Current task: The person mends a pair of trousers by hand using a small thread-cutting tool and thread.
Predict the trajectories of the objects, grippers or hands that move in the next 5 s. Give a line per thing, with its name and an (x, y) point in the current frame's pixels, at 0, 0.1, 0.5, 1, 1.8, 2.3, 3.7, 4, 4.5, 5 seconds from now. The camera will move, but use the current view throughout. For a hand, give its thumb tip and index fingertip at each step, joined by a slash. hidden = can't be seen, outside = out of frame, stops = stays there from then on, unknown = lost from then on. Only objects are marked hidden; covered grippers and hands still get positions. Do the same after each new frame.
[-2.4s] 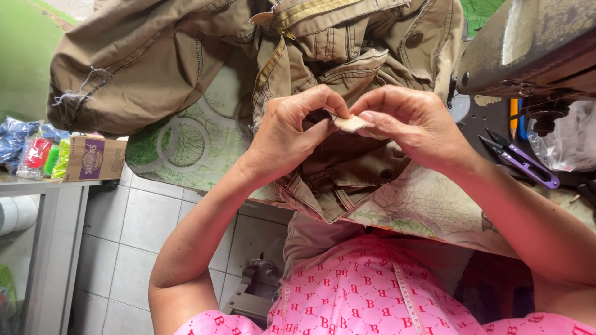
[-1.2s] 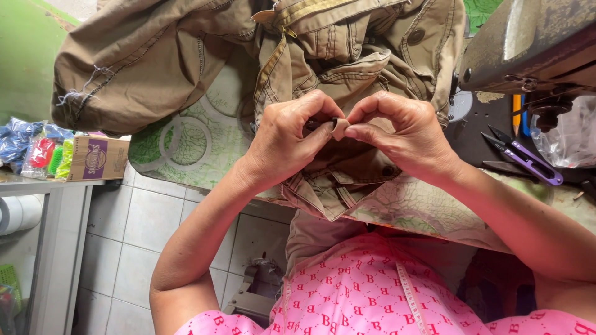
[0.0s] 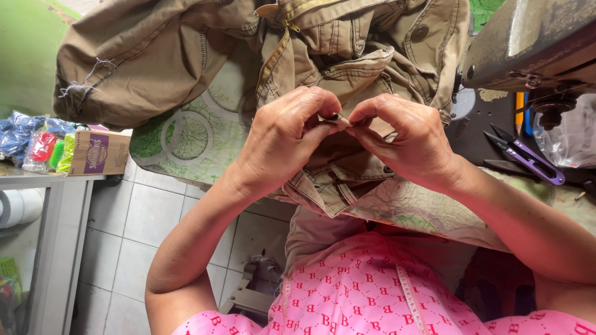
khaki cargo trousers: (314, 71) (313, 70) (313, 72) (313, 74) (309, 84) (308, 84) (308, 86) (311, 82) (313, 79) (313, 77)
left hand: (341, 122)/(333, 115) (343, 133)/(340, 107) (343, 126)/(338, 121) (337, 129)/(336, 139) (320, 155)/(326, 156) (309, 155)/(310, 171) (328, 149)/(325, 125) (342, 142)/(336, 134) (341, 122)/(340, 124) (361, 118)/(350, 114)
right hand: (352, 126)/(354, 120) (348, 127)/(354, 121) (348, 129)/(354, 120) (350, 131)/(348, 131) (338, 159)/(336, 155) (340, 157)/(335, 154) (348, 127)/(350, 129) (348, 136)/(349, 134) (355, 124)/(354, 122) (359, 117)/(364, 118)

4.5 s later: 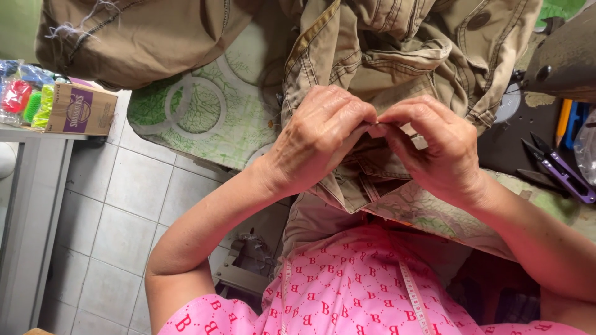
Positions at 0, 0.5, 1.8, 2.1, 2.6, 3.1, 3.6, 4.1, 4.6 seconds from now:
khaki cargo trousers: (346, 63) (347, 60) (343, 64) (340, 49) (343, 59) (342, 63) (339, 64) (333, 57) (330, 67)
left hand: (372, 117)/(371, 118) (396, 115)/(385, 109) (376, 117)/(388, 108) (390, 124)/(386, 114) (367, 115)/(366, 119) (347, 138)/(359, 137) (349, 142)/(334, 161) (342, 130)/(332, 137) (333, 117)/(324, 142)
right hand: (384, 120)/(384, 118) (389, 113)/(396, 115) (397, 110)/(399, 107) (392, 114)/(394, 116) (375, 142)/(379, 125) (392, 139)/(380, 121) (367, 138)/(362, 135) (366, 140)/(360, 137) (369, 166)/(352, 155)

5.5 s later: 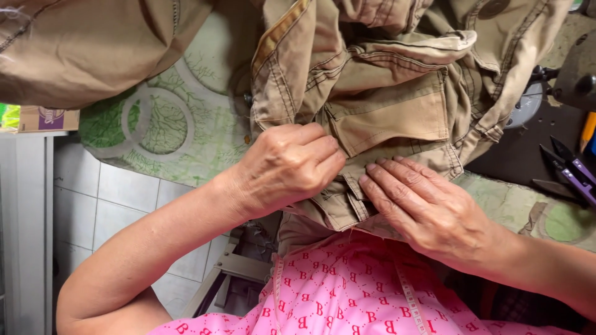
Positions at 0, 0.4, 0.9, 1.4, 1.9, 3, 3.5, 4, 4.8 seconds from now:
khaki cargo trousers: (328, 70) (330, 69) (329, 67) (332, 60) (333, 50) (336, 52) (335, 58) (339, 54) (341, 55)
left hand: (337, 140)/(320, 170) (329, 136)/(321, 162) (331, 153)/(324, 174) (354, 184)/(338, 164) (354, 180)/(329, 167) (346, 177)/(336, 163) (346, 178)/(339, 162) (350, 179)/(336, 160) (351, 183)/(336, 161)
right hand: (361, 221)/(362, 179) (366, 222)/(364, 178) (386, 214)/(371, 179) (417, 153)/(390, 134) (399, 59)/(455, 9) (410, 138)/(408, 129) (405, 143)/(405, 136) (379, 143)/(368, 131) (364, 155)/(354, 141)

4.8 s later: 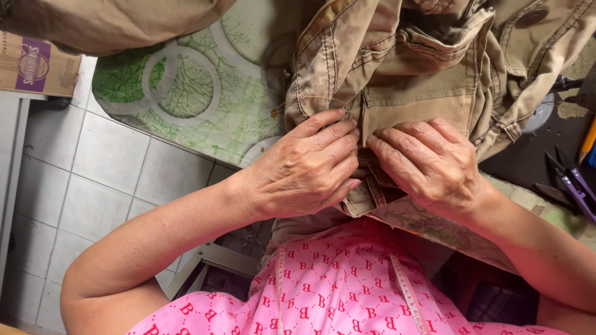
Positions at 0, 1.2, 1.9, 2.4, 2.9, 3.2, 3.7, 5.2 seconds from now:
left hand: (364, 179)/(351, 156) (353, 178)/(364, 147) (358, 176)/(367, 149) (355, 180)/(362, 154) (354, 175)/(357, 158) (356, 167)/(356, 155) (357, 173)/(360, 156) (359, 173)/(348, 157)
right hand: (384, 151)/(372, 138) (386, 150)/(379, 139) (386, 152)/(377, 140) (388, 153)/(373, 143) (397, 147)/(384, 136) (465, 148)/(447, 134) (490, 148)/(470, 138) (390, 131)/(384, 127)

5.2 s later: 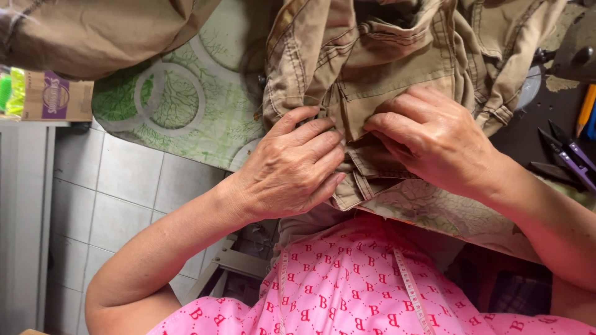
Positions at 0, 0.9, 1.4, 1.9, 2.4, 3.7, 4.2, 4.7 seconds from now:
khaki cargo trousers: (337, 47) (325, 48) (325, 45) (323, 41) (327, 41) (347, 41) stops
left hand: (347, 170)/(335, 155) (339, 138)/(342, 130) (330, 128)/(343, 118) (326, 130)/(339, 116) (333, 128)/(345, 110) (368, 102)/(375, 103) (384, 126)/(377, 109) (380, 112)/(372, 106)
right hand: (376, 125)/(370, 122) (347, 126)/(346, 122) (359, 123)/(341, 116) (349, 119)/(349, 122) (351, 116)/(354, 115) (385, 113)/(376, 95) (380, 106)/(381, 96) (384, 103)/(391, 97)

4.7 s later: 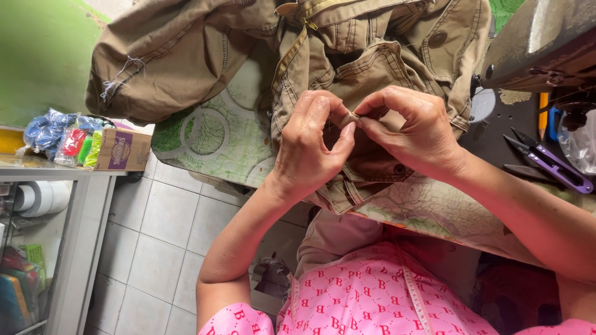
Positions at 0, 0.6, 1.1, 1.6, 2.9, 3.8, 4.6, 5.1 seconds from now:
left hand: (352, 122)/(343, 117) (342, 116)/(342, 118) (354, 126)/(357, 118) (347, 117)/(342, 115) (331, 131)/(332, 130) (335, 114)/(335, 118) (352, 110)/(350, 106) (353, 120)/(359, 104)
right hand: (358, 118)/(361, 112) (358, 115)/(357, 109) (360, 118)/(357, 112) (360, 122)/(357, 113) (350, 133)/(343, 128) (350, 128)/(347, 118) (361, 112)/(361, 110) (366, 104)/(365, 105)

